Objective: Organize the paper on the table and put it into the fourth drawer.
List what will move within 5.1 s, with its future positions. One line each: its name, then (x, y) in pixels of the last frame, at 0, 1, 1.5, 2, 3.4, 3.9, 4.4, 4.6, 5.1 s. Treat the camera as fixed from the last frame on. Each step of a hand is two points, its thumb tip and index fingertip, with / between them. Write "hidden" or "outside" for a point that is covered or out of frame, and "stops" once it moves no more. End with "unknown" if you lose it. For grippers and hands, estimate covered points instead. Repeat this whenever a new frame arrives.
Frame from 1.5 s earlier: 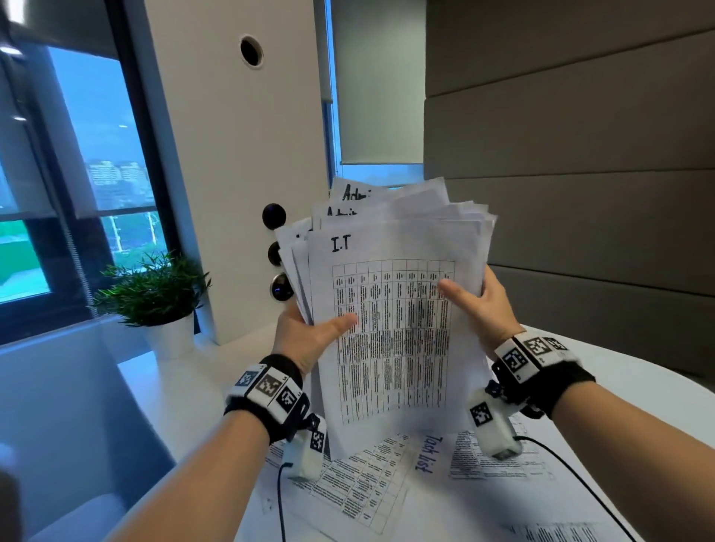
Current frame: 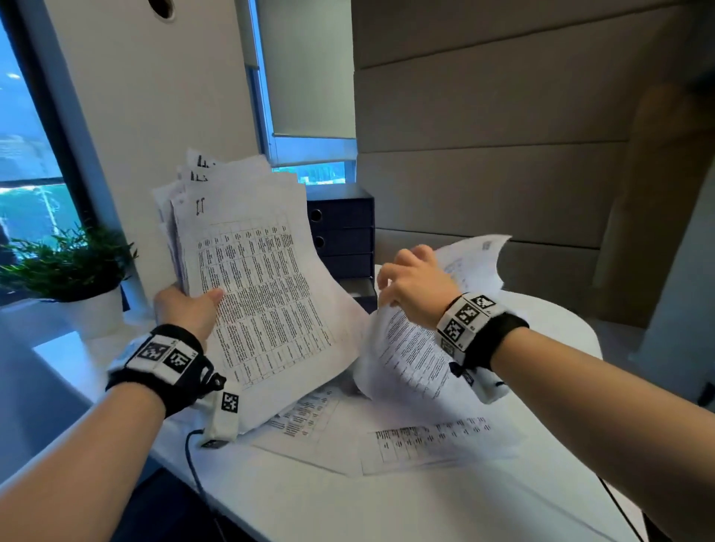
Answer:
stack of printed papers: (259, 296) (229, 314) (223, 332) (247, 349) (305, 359) (338, 350) (298, 323) (298, 324) (361, 350)
printed sheet labeled Admin: (430, 335) (414, 392) (406, 339) (375, 317) hidden hidden hidden hidden hidden
sheet labeled Task list: (313, 425) (313, 425) (313, 425) hidden (398, 383) (391, 354) (386, 330) (390, 333) hidden
printed sheet labeled IT: (440, 370) (440, 370) (440, 370) (440, 370) (440, 370) (440, 370) (417, 361) (419, 345) hidden
left hand: (218, 287)/(199, 287) (193, 312)/(175, 320) (176, 327)/(163, 343) (208, 328)/(200, 324) (273, 318)/(272, 318) (319, 306)/(324, 299) (271, 288)/(265, 286) (269, 292)/(267, 290) (335, 314)/(337, 305)
right hand: (402, 312)/(387, 314) (405, 366)/(447, 332) (408, 290)/(411, 289) (396, 322)/(389, 322) (411, 325)/(412, 326) (433, 321)/(432, 313) (452, 358)/(460, 338) (455, 330)/(457, 319) (417, 291)/(418, 296)

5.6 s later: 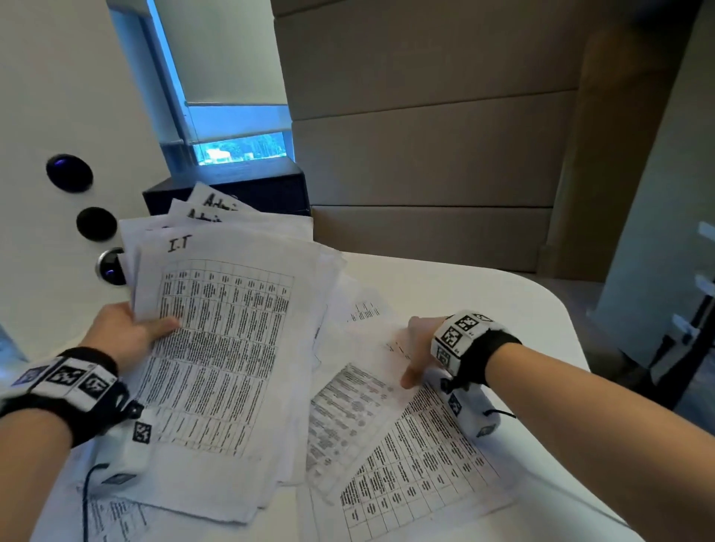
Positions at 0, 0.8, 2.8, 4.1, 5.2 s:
stack of printed papers: (221, 358) (205, 338) (185, 309) (122, 324) (214, 288)
loose printed table sheets: (357, 413) (397, 347) (337, 248) (311, 316) (315, 287)
left hand: (181, 320)/(175, 317) (157, 314)/(144, 318) (126, 320)/(125, 328) (47, 340)/(54, 355) (144, 285)/(139, 285)
right hand: (402, 387)/(421, 349) (464, 316)/(468, 318) (390, 287)/(391, 278) (402, 294)/(400, 278) (338, 261)/(321, 261)

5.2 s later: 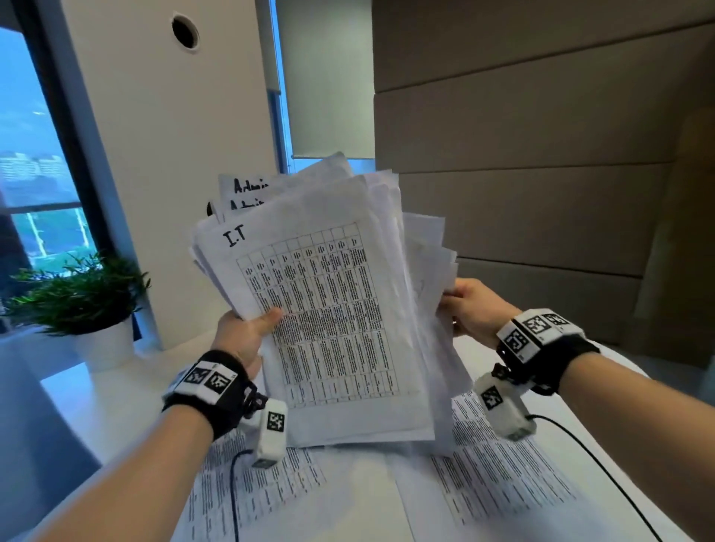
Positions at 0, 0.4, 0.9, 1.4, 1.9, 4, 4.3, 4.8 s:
stack of printed papers: (330, 313) (353, 300) (252, 289) (156, 318) (120, 329) (239, 435) (250, 438) (220, 407)
loose printed table sheets: (436, 324) (455, 264) hidden hidden hidden hidden hidden hidden
printed sheets labeled Admin: (257, 486) (257, 486) (257, 486) (178, 497) (222, 461) (197, 429) (190, 448) (165, 455)
left hand: (283, 303)/(274, 303) (310, 297)/(304, 299) (209, 281)/(178, 298) (105, 317)/(63, 344) (62, 331)/(30, 356) (163, 383)/(173, 411) (192, 364)/(194, 385) (154, 410)/(150, 391)
right hand: (430, 306)/(417, 303) (427, 288)/(423, 278) (374, 358)/(375, 354) (273, 460)/(325, 395) (314, 410)/(323, 387) (302, 401)/(306, 390) (302, 420)/(308, 405) (347, 417)/(353, 403)

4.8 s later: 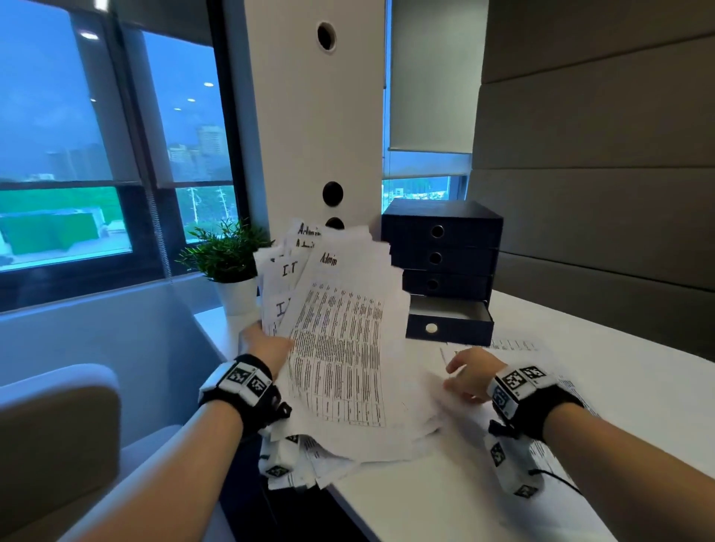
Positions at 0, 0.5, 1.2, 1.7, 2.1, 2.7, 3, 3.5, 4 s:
stack of printed papers: (337, 352) (383, 316) (382, 312) (388, 333) (368, 344) (394, 386) (406, 393) (425, 315) (473, 300)
printed sheets labeled Admin: (340, 355) (386, 316) (386, 312) (392, 327) (371, 334) hidden hidden hidden hidden
sheets labeled IT and HR: (525, 413) (547, 427) (580, 397) (554, 313) (488, 349) (411, 387) (415, 388) (449, 325) hidden
left hand: (291, 343)/(289, 328) (340, 308)/(330, 297) (343, 307)/(332, 296) (347, 322)/(335, 308) (340, 336)/(315, 306) (339, 311)/(328, 332) (346, 363)/(328, 353) (362, 284)/(356, 259) (435, 278)/(396, 241)
right hand: (441, 384)/(446, 375) (529, 405)/(582, 385) (612, 380)/(613, 382) (610, 263)/(601, 264) (512, 311)/(518, 317) (444, 368)/(445, 368) (445, 372)/(443, 370) (461, 298)/(470, 291) (523, 250)/(540, 233)

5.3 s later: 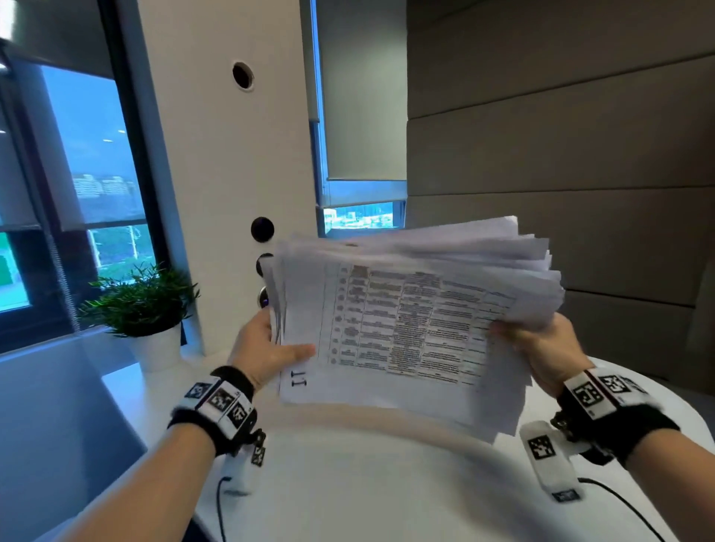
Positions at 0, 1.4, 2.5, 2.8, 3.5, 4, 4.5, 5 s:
stack of printed papers: (411, 326) (407, 380) (393, 297) (397, 341) (378, 343) (368, 340) (356, 336) (343, 309)
left hand: (320, 346)/(294, 310) (328, 347)/(334, 316) (335, 270)/(307, 252) (352, 285)/(297, 264) (335, 294)/(288, 280) (322, 313)/(306, 302) (308, 325)/(290, 305) (288, 337)/(292, 342)
right hand: (494, 333)/(493, 310) (468, 334)/(458, 279) (428, 317)/(429, 301) (437, 285)/(452, 261) (412, 285)/(436, 260) (408, 316)/(418, 291) (411, 353)/(405, 330) (416, 328)/(420, 319)

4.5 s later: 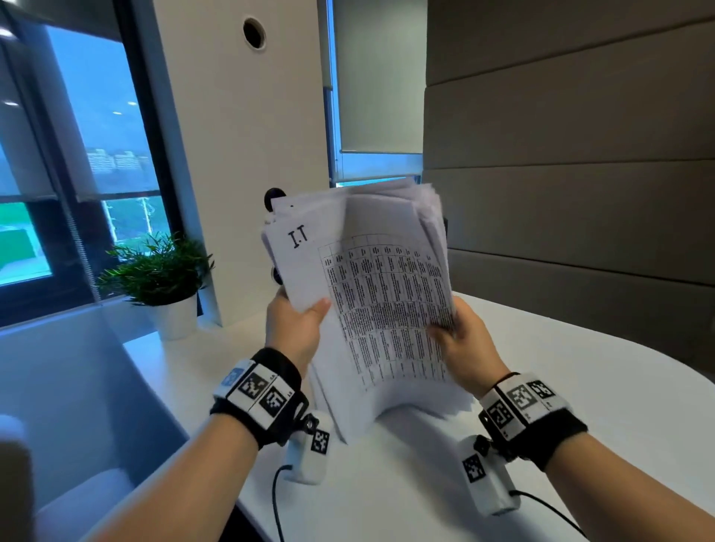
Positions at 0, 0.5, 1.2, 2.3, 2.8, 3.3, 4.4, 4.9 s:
stack of printed papers: (374, 307) (360, 280) (406, 343) (409, 316) (404, 315) (399, 315) (395, 336) (389, 308)
left hand: (325, 296)/(307, 275) (305, 307)/(308, 313) (330, 316)/(313, 291) (318, 291)/(275, 268) unknown
right hand: (429, 326)/(425, 303) (436, 301)/(441, 291) (473, 305)/(508, 230) (465, 300)/(470, 297) unknown

